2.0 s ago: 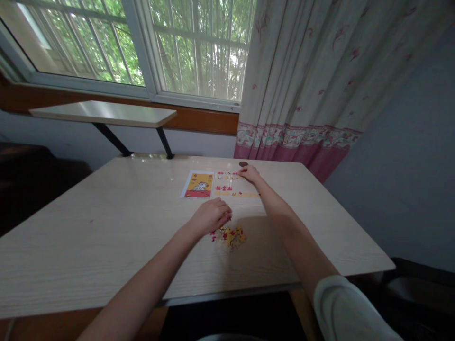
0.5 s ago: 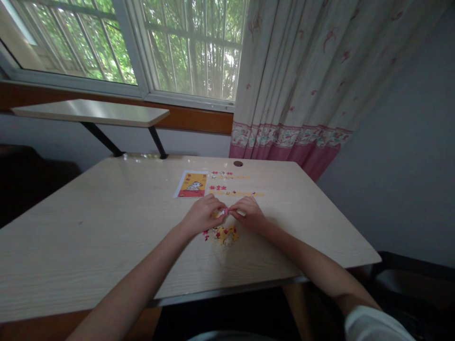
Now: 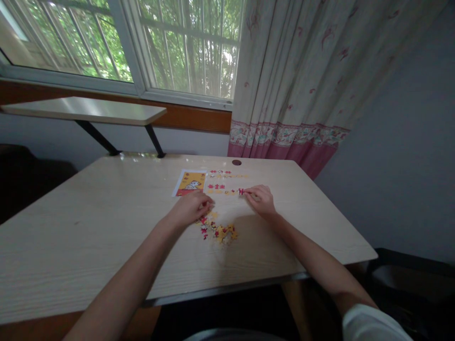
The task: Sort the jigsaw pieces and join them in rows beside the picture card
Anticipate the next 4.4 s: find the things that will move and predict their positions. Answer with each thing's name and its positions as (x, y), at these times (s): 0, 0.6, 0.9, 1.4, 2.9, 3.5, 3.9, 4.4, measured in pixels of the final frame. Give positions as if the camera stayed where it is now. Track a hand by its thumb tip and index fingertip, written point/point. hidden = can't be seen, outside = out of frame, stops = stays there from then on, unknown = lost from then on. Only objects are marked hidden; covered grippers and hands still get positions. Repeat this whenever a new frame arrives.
red jigsaw piece with white marks: (241, 191) (242, 191) (239, 186) (236, 171) stops
red jigsaw piece: hidden hidden hidden (198, 211) (223, 210) (239, 192) (238, 189) (233, 186)
left hand: (211, 205)/(212, 205) (199, 211)/(199, 215) (196, 215)/(195, 215) (197, 216)/(198, 215) (223, 211)/(220, 211) (213, 209)/(212, 210) (207, 208)/(204, 212) (206, 207)/(203, 212)
right hand: (245, 193)/(243, 193) (245, 193)/(244, 193) (243, 187)/(243, 187) (238, 172)/(238, 172) (227, 215)/(227, 213) (243, 194)/(243, 194) (243, 190)/(242, 189) (235, 186)/(234, 186)

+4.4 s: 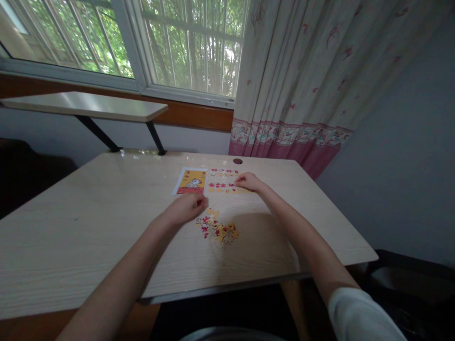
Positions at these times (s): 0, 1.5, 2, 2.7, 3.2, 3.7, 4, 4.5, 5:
yellow jigsaw piece: hidden hidden (223, 207) (225, 209) (245, 188) (256, 172) stops
left hand: (206, 205)/(203, 210) (206, 214)/(211, 213) (224, 207)/(223, 208) (225, 211)/(226, 202) (212, 207)/(213, 210) (212, 208)/(213, 210) (212, 208)/(212, 211) (211, 207)/(211, 210) (218, 213)/(218, 212)
right hand: (236, 185)/(235, 185) (229, 210)/(229, 209) (231, 208)/(227, 205) (228, 210)/(229, 210) (248, 189)/(247, 188) (260, 171)/(259, 171) (257, 175)/(257, 175) (258, 175)/(257, 174) (244, 199)/(241, 200)

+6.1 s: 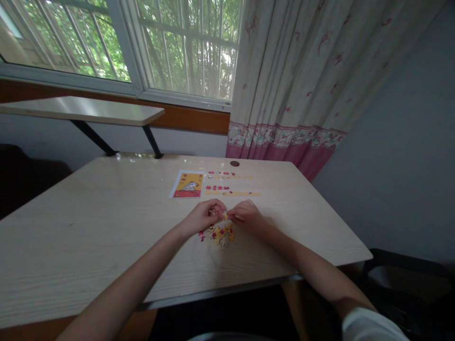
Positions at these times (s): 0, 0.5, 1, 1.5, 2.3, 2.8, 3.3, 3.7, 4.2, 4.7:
yellow jigsaw piece: (225, 215) (225, 215) (244, 193) (235, 204) (225, 215) (224, 209) (227, 207) (244, 193) (263, 194) (265, 193)
left hand: (224, 217)/(225, 213) (223, 215)/(224, 209) (209, 207)/(210, 210) (216, 209)/(217, 210) (219, 217)/(223, 215) (225, 211)/(224, 209) (224, 211)/(224, 205) (211, 205)/(213, 208) (204, 203)/(204, 206) (202, 200)/(199, 206)
right hand: (229, 217)/(228, 216) (229, 218)/(228, 218) (249, 193)/(246, 193) (238, 204)/(237, 203) (227, 216)/(228, 216) (228, 212)/(229, 212) (233, 207)/(233, 207) (249, 194)/(248, 194) (266, 193)/(266, 193) (270, 194)/(268, 194)

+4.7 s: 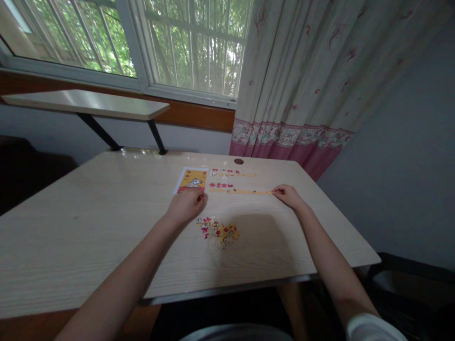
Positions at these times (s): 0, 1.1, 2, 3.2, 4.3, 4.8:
left hand: (206, 197)/(203, 202) (205, 185)/(213, 181) (220, 173)/(223, 172) (212, 182)/(219, 178) (211, 178)/(219, 171) (206, 191)/(213, 182)
right hand: (274, 192)/(272, 193) (256, 183)/(251, 179) (236, 173)/(228, 169) (237, 180)/(233, 176) (241, 174)/(236, 172) (245, 182)/(243, 176)

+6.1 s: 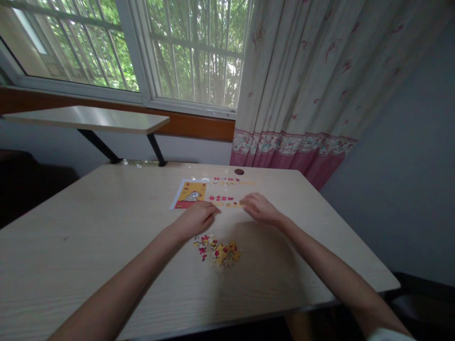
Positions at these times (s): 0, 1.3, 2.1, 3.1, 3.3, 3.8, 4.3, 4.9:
yellow jigsaw piece with a red spot: hidden (234, 227) (257, 202) (227, 213) (211, 208) stops
left hand: (213, 215)/(220, 214) (233, 227)/(231, 232) (213, 223)/(213, 227) (201, 220)/(199, 224) (201, 219)/(198, 223) (201, 220)/(200, 225) (203, 222)/(200, 227) (197, 249)/(193, 240)
right hand: (245, 207)/(240, 204) (237, 231)/(237, 228) (258, 205)/(257, 199) (229, 215)/(229, 210) (212, 212)/(213, 208) (230, 208)/(229, 204) (273, 208)/(272, 206) (237, 242)/(229, 236)

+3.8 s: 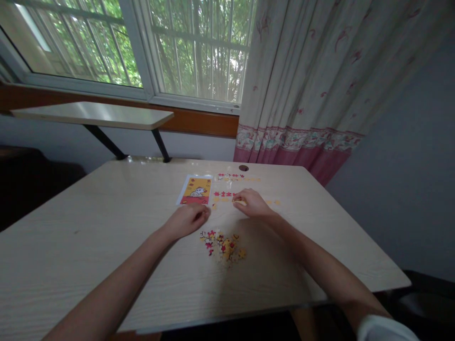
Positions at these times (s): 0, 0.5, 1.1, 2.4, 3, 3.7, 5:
yellow jigsaw piece with a dark line: hidden hidden hidden (233, 225) (240, 214) (225, 205) (220, 206)
left hand: (207, 215)/(205, 220) (209, 217)/(206, 222) (203, 244)/(198, 235) (233, 230)/(232, 233) (227, 222)/(225, 227) (219, 231)/(218, 234) (220, 229)/(222, 231)
right hand: (235, 203)/(234, 200) (278, 204)/(276, 202) (243, 237)/(235, 232) (233, 230)/(233, 226) (242, 220)/(239, 213) (226, 210)/(226, 206) (231, 228)/(231, 230)

